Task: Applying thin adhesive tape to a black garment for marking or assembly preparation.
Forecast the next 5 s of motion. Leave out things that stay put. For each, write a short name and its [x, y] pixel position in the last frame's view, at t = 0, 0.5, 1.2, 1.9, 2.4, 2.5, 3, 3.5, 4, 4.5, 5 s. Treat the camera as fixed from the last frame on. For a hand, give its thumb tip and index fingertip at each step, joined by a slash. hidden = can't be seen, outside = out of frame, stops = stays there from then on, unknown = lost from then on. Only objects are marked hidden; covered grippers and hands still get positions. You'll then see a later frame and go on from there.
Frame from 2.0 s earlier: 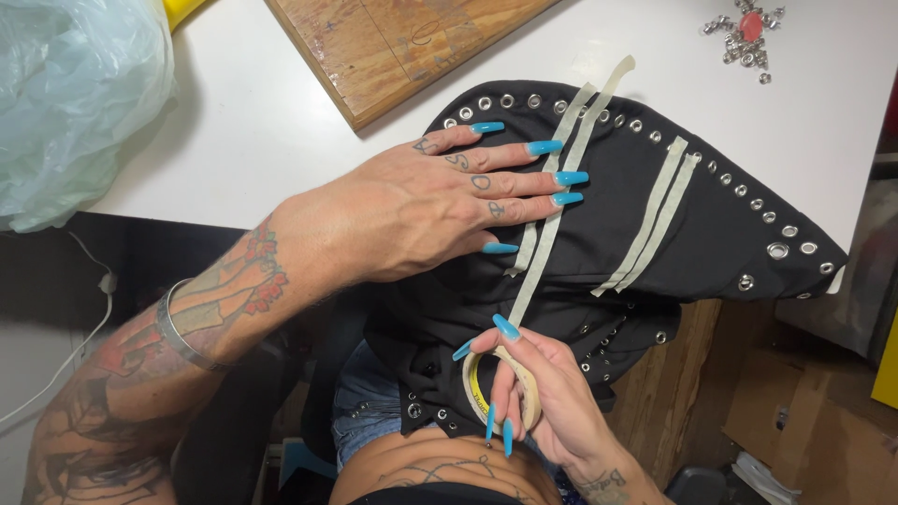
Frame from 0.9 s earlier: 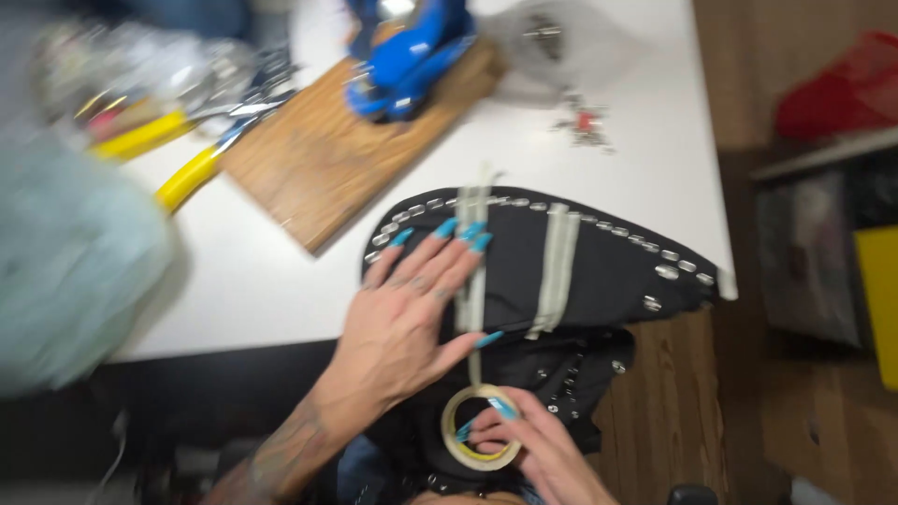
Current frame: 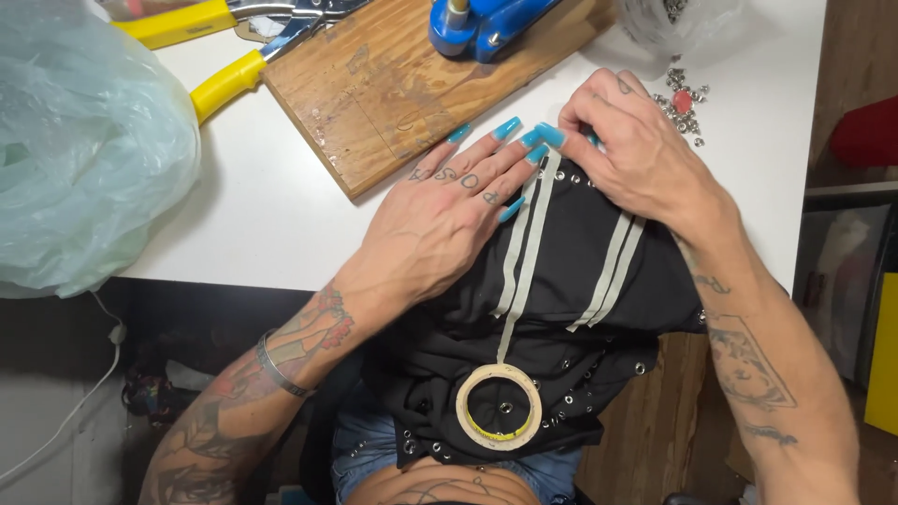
long strip of masking tape: [530, 245] [528, 243] [539, 272] [538, 229] [549, 221] [548, 219] [545, 224] [538, 226] [542, 223] [541, 223] [533, 227]
left hand: [506, 207]/[534, 160] [490, 203]/[524, 159] [480, 293]/[498, 264] [488, 365]/[517, 333] [479, 351]/[518, 316] [477, 348]/[517, 315] [475, 356]/[520, 326] [482, 353]/[495, 295] [496, 356]/[515, 310] [485, 354]/[513, 313] [471, 352]/[507, 321]
right hand: [559, 130]/[578, 137] [614, 246]/[660, 233] [592, 177]/[646, 148] [577, 130]/[595, 105] [590, 103]/[607, 106] [590, 103]/[612, 105] [584, 111]/[596, 115] [569, 111]/[586, 113] [581, 110]/[599, 114] [577, 120]/[592, 120] [558, 114]/[577, 124]

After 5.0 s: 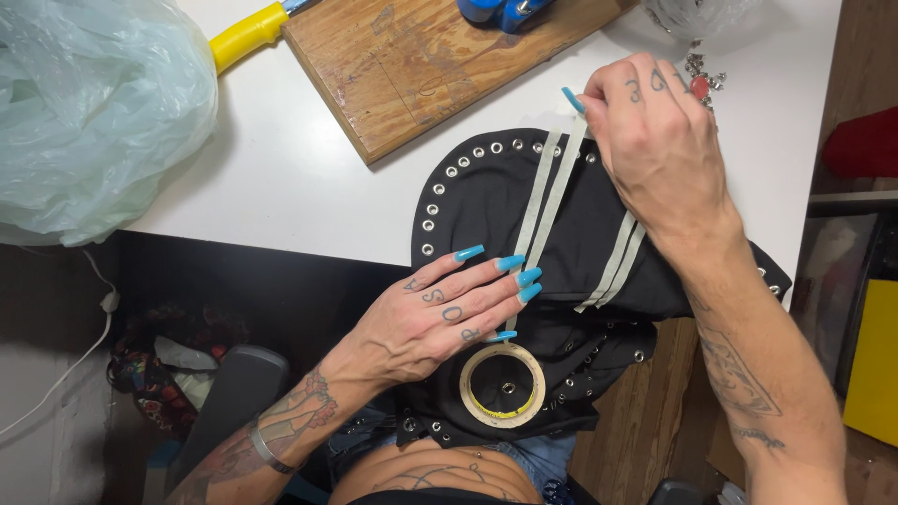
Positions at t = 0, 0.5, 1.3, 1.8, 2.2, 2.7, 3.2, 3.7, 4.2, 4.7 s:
right hand: [584, 93]/[604, 103] [573, 90]/[594, 101] [563, 93]/[584, 111] [589, 98]/[578, 114] [579, 98]/[605, 83] [570, 234]/[555, 176] [569, 220]/[553, 176] [552, 199]/[551, 176] [541, 228]/[554, 176] [532, 258]/[556, 173]

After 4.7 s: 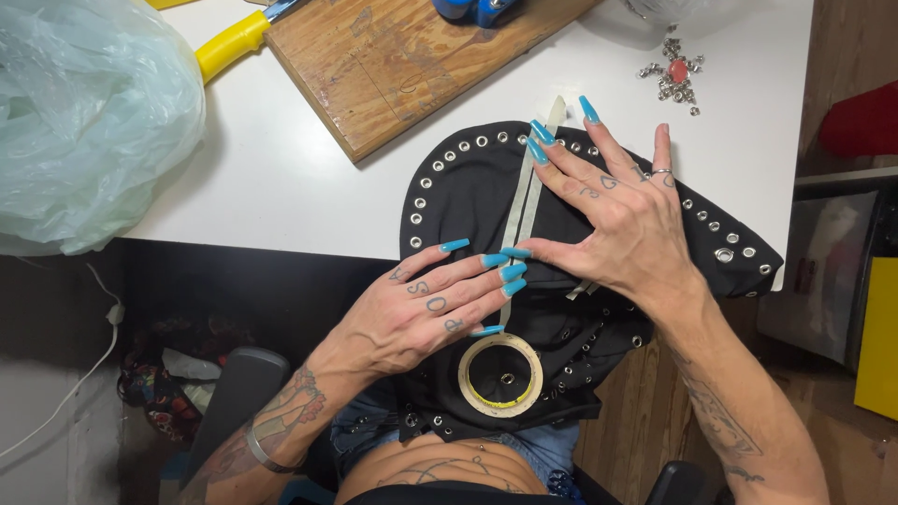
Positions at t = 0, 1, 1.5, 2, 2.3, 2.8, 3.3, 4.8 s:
left hand: [479, 324]/[510, 292] [523, 283]/[548, 213] [550, 258]/[558, 165] [547, 259]/[562, 165] [540, 272]/[563, 175] [530, 279]/[559, 175] [530, 278]/[563, 178] [597, 345]/[623, 253]
right hand: [516, 246]/[533, 162] [557, 277]/[560, 196] [578, 290]/[584, 188] [563, 300]/[572, 219] [542, 322]/[549, 305] [512, 305]/[523, 317] [488, 336]/[491, 337] [518, 367]/[529, 346]

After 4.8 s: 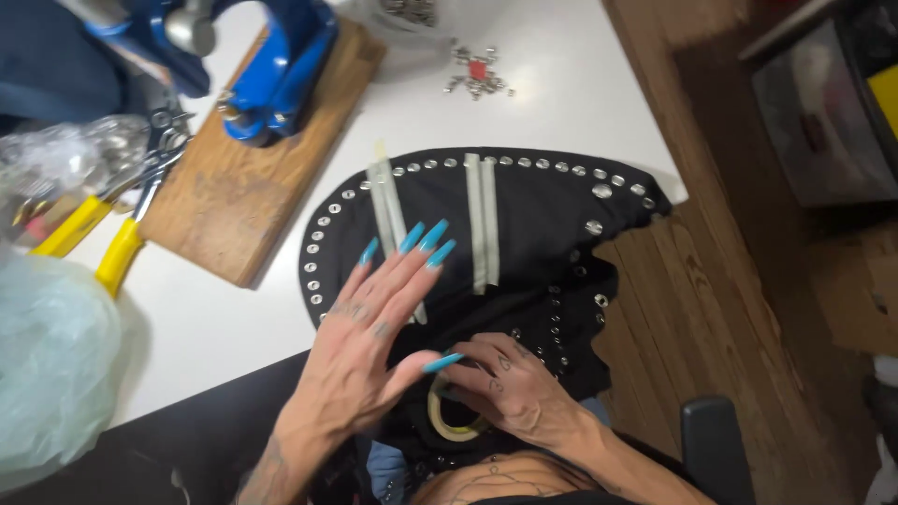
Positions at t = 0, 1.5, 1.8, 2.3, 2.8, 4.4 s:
roll of thin masking tape: [459, 407] outside outside [509, 487] [800, 419] [721, 366]
black garment with metal eyelets: [484, 281] [484, 281] [484, 281] [484, 281] [484, 281] [378, 375]
left hand: [440, 359]/[436, 269] [459, 489]/[477, 464] [467, 490]/[487, 472] [459, 464]/[468, 433] [406, 358]/[364, 327] outside
right hand: [456, 390]/[446, 369] outside/[512, 463] outside/[518, 430] outside [857, 426]/[828, 420] [651, 400]/[669, 330]

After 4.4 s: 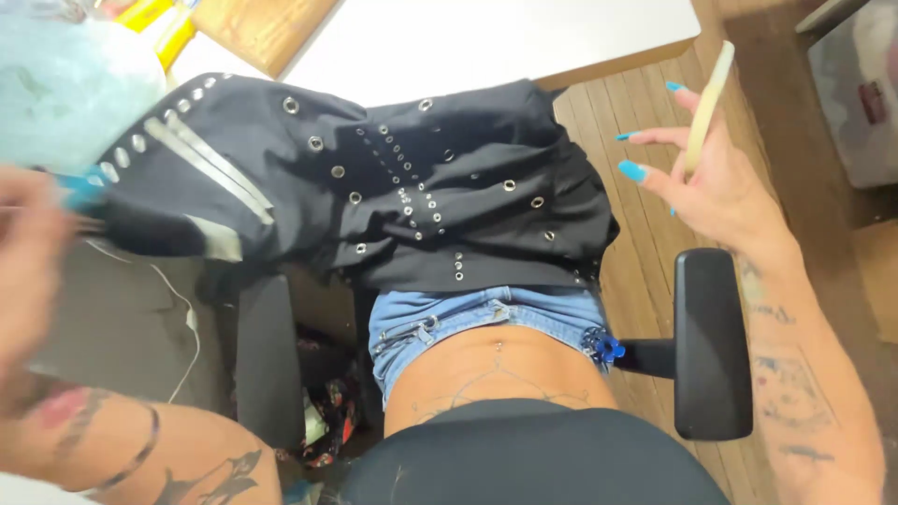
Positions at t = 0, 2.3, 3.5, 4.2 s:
roll of thin masking tape: [703, 123] outside hidden outside
black garment with metal eyelets: [379, 189] [506, 179] [542, 116] [523, 126]
left hand: [108, 206]/[104, 214] [400, 91]/[471, 64] outside outside
right hand: [631, 168]/[658, 110] [814, 223]/outside unknown

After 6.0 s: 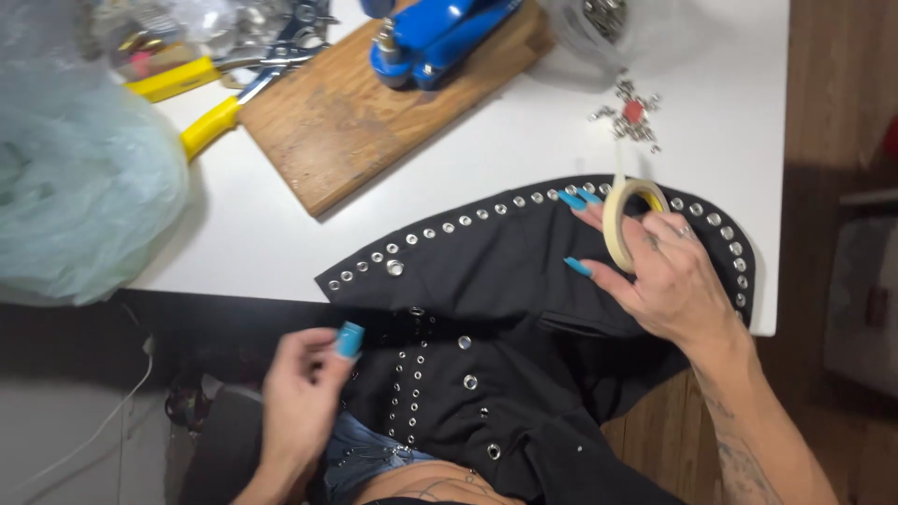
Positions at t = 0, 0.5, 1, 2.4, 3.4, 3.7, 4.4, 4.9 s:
roll of thin masking tape: [634, 224] [626, 224] [557, 231] [484, 232] [487, 197] [484, 187] [707, 197] [726, 209]
black garment with metal eyelets: [519, 330] [508, 324] [499, 331] [531, 324] stops
blue eyelet press on wooden base: [407, 81] [407, 81] [407, 81] [416, 78] [451, 27] [409, 63] [372, 99] [372, 99]
left hand: [342, 345]/[330, 336] [308, 251]/[279, 313] [365, 230]/[347, 247] outside outside outside unknown
right hand: [583, 261]/[601, 214] [576, 264]/[586, 208] [508, 268]/[527, 228] [449, 294]/[456, 240] [441, 251]/[446, 185] [439, 240]/[462, 187] [605, 241]/[667, 239] [652, 263]/[699, 193]

